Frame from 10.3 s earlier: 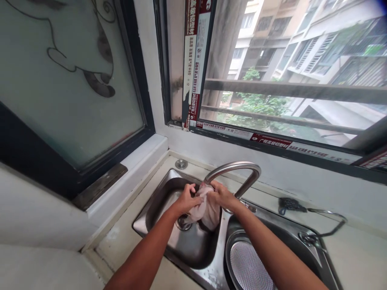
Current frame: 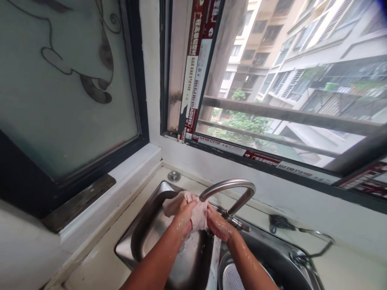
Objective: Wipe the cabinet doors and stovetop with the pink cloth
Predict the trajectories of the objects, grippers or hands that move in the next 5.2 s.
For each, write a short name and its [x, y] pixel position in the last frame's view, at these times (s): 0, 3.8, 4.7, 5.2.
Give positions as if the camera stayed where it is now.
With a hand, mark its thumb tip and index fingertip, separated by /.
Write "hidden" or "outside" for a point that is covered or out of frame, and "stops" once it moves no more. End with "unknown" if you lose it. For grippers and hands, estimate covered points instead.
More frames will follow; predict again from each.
pink cloth: [192, 210] [194, 218] [174, 219] [185, 217]
left hand: [198, 201]/[194, 196] [177, 211]/[188, 214] unknown
right hand: [201, 207]/[195, 210] [204, 196]/[195, 202] [177, 221]/[179, 222] [185, 186]/[184, 191]

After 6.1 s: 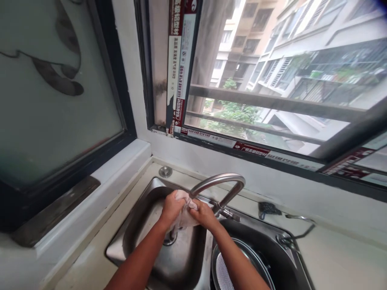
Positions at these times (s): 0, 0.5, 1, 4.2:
pink cloth: [184, 212] [178, 208] [199, 213] [185, 206]
left hand: [184, 201]/[184, 197] [176, 195]/[177, 196] [193, 193]/[192, 196] [184, 199]/[185, 199]
right hand: [190, 209]/[189, 209] [184, 191]/[183, 189] [205, 210]/[206, 199] [231, 222]/[235, 215]

